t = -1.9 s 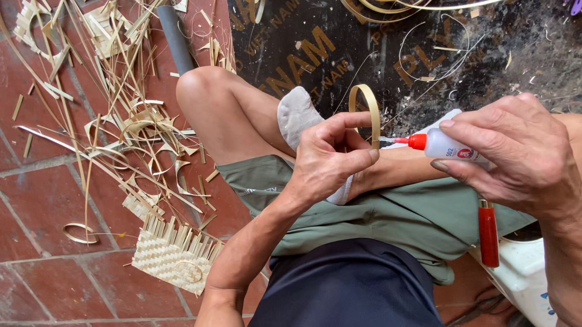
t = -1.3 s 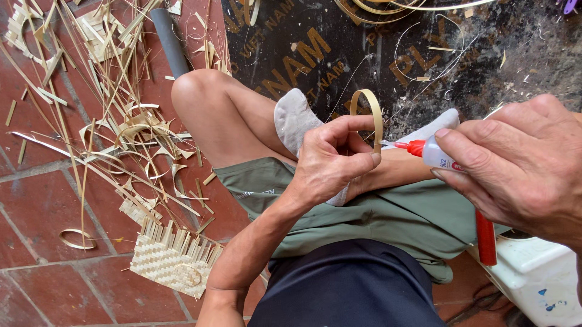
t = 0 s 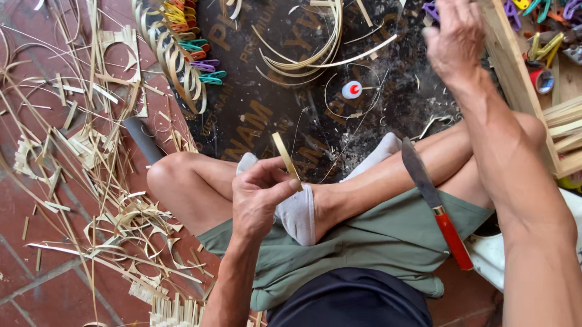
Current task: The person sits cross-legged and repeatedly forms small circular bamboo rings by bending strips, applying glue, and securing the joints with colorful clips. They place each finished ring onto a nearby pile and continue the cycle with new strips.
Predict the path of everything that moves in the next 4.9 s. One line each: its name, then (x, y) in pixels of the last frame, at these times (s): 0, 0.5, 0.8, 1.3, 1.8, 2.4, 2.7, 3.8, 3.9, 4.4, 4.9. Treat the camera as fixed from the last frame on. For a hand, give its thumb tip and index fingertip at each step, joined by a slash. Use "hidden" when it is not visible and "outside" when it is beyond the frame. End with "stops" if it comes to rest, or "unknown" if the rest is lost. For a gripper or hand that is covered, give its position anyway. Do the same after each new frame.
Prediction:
bamboo strip ring: (286, 158) (306, 156) (317, 175) (315, 180) (321, 197) (328, 242) (317, 227) (291, 206) (291, 205) (288, 203) (290, 197)
purple plastic clip: (431, 12) (382, 104) (323, 216) (309, 223) (328, 211) (304, 217) (284, 205) (264, 179) (262, 178) (263, 174) (265, 169)
left hand: (296, 183)/(292, 161) (307, 192)/(304, 169) (309, 223)/(312, 197) (301, 230)/(306, 206) (294, 221)/(290, 194) (304, 244)/(302, 226) (287, 239)/(281, 214) (259, 201)/(257, 195) (257, 203)/(256, 194) (258, 196)/(253, 191) (258, 191)/(254, 189)
right hand: (429, 32)/(430, 16) (406, 108)/(396, 94) (348, 212)/(333, 199) (333, 221)/(318, 209) (344, 210)/(334, 195) (324, 193)/(318, 195) (311, 225)/(308, 217) (282, 195)/(291, 208) (279, 196)/(290, 209) (277, 194)/(286, 205) (280, 188)/(288, 195)

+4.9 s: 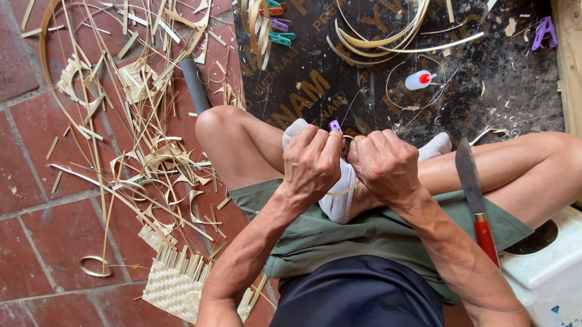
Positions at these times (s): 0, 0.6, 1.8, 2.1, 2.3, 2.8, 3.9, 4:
bamboo strip ring: (343, 165) (347, 135) outside outside outside stops
purple plastic clip: (335, 127) (344, 96) outside outside outside stops
bamboo strip ring: hidden hidden hidden hidden hidden (419, 30) (376, 24) (388, 10)
left hand: (338, 140)/(336, 136) (331, 104)/(325, 91) (300, 76)/(299, 66) (302, 79)/(301, 69) (302, 80)/(301, 70) (304, 90)/(302, 80) (308, 94)/(306, 85) (307, 96)/(306, 86)
right hand: (356, 144)/(366, 151) (361, 107)/(360, 94) outside outside outside (376, 23)/(384, 31) (385, 12)/(391, 20) (396, 8)/(399, 16)

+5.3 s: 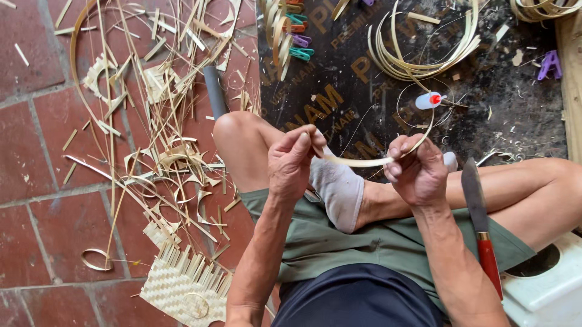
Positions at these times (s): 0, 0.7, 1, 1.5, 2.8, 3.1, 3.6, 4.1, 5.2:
bamboo strip ring: (387, 161) (355, 184) (356, 185) (354, 187) (336, 165) (342, 168) (356, 175) (351, 175) (350, 183)
left hand: (303, 138)/(314, 129) (332, 185)/(336, 179) (340, 191)/(345, 186) (346, 194)/(348, 191) (333, 191)/(314, 187) (343, 197)/(326, 196) (350, 200)/(340, 195) (352, 202)/(342, 199) (358, 226)/(358, 213)
right hand: (427, 145)/(408, 148) (376, 178)/(375, 174) (366, 186)/(365, 176) (361, 190)/(364, 178) (377, 182)/(371, 178) (372, 192)/(362, 185) (370, 194)/(367, 197) (363, 200)/(361, 201) (365, 212)/(365, 218)

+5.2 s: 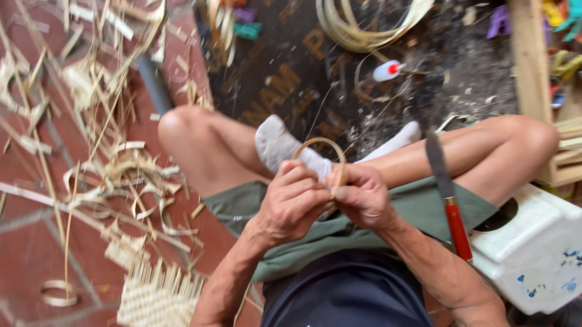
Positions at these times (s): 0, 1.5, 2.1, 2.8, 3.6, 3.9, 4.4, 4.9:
small glue bottle with red cap: (387, 71) (387, 71) (404, 51) (349, 146) (324, 146) (341, 134) (433, 42) (445, 28)
bamboo strip ring: (320, 163) (306, 151) (314, 148) (298, 145) (294, 142) (290, 144) (304, 151) (322, 146)
purple plastic clip: (499, 21) (499, 21) (499, 21) (499, 21) (499, 21) (499, 21) (499, 21) (525, 9)
left hand: (334, 207)/(332, 195) (313, 171)/(309, 153) (308, 171)/(304, 150) (311, 167)/(305, 149) (308, 163)/(302, 143) (302, 163)/(296, 141) (311, 170)/(307, 152) (328, 165)/(323, 146)
right hand: (340, 191)/(340, 196) (409, 80)/(416, 45) (401, 64)/(404, 41) (353, 159)/(349, 132) (347, 145)/(325, 133) (344, 143)/(337, 120) (423, 51)/(438, 34) (498, 20)/(513, 16)

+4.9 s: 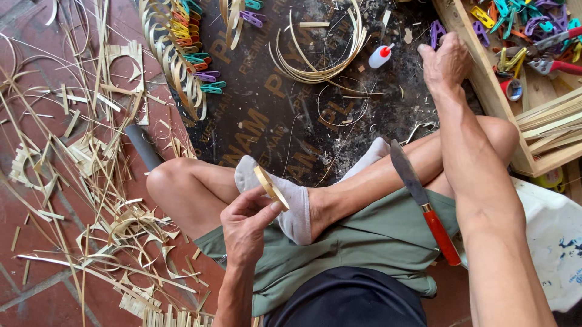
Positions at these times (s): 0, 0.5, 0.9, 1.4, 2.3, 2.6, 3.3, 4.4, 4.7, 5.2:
bamboo strip ring: (271, 187) (279, 173) (298, 187) (295, 185) (303, 192) (306, 192) (312, 243) (291, 201) (286, 196) (285, 196)
purple plastic clip: (437, 34) (391, 87) (314, 203) (309, 204) (316, 210) (315, 212) (312, 209) (269, 171) (262, 168) (263, 168)
left hand: (279, 204)/(273, 186) (291, 199)/(286, 181) (307, 210)/(309, 190) (303, 210)/(308, 196) (307, 218)/(311, 201) (310, 219)/(313, 201) (312, 226)/(309, 204) (284, 187)/(277, 171) (279, 177)/(273, 170) (277, 178)/(272, 171)
right hand: (423, 43)/(436, 37) (416, 95)/(413, 83) (343, 197)/(328, 185) (338, 201)/(323, 187) (331, 212)/(320, 190) (328, 215)/(316, 192) (325, 180)/(320, 200) (305, 176)/(308, 176) (294, 171)/(302, 177) (293, 171)/(299, 177)

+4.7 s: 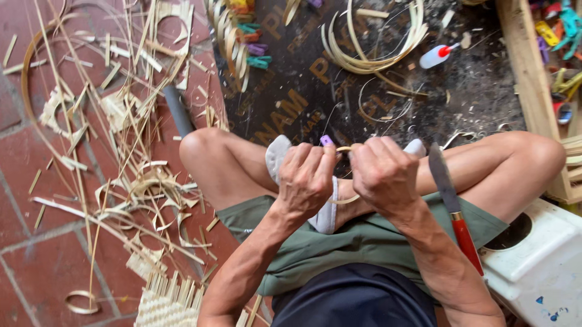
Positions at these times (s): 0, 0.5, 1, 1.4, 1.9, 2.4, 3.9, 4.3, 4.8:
bamboo strip ring: (344, 174) (338, 174) (337, 166) (339, 165) (335, 159) (317, 131) (282, 6) (285, 18) (285, 18)
purple plastic clip: (326, 141) (322, 142) (320, 129) (322, 129) (318, 127) (320, 118) outside (305, 14) (305, 14)
curved bamboo strip: (389, 83) (389, 83) (389, 83) (389, 83) (389, 83) (389, 83) (389, 83) (381, 81) (372, 79)
left hand: (338, 155)/(333, 146) (333, 156)/(331, 147) (331, 143)/(326, 133) (332, 144)/(326, 136) (329, 136)/(324, 130) (303, 113)/(305, 107) (279, 100)/(282, 92) (282, 104)/(286, 97) (280, 111)/(283, 103)
right hand: (352, 151)/(361, 158) (350, 152)/(358, 158) (346, 144)/(355, 151) (349, 140)/(356, 145) (344, 134)/(352, 138) (342, 109)/(345, 98) outside (371, 55)/(374, 61) (391, 79)/(391, 83)

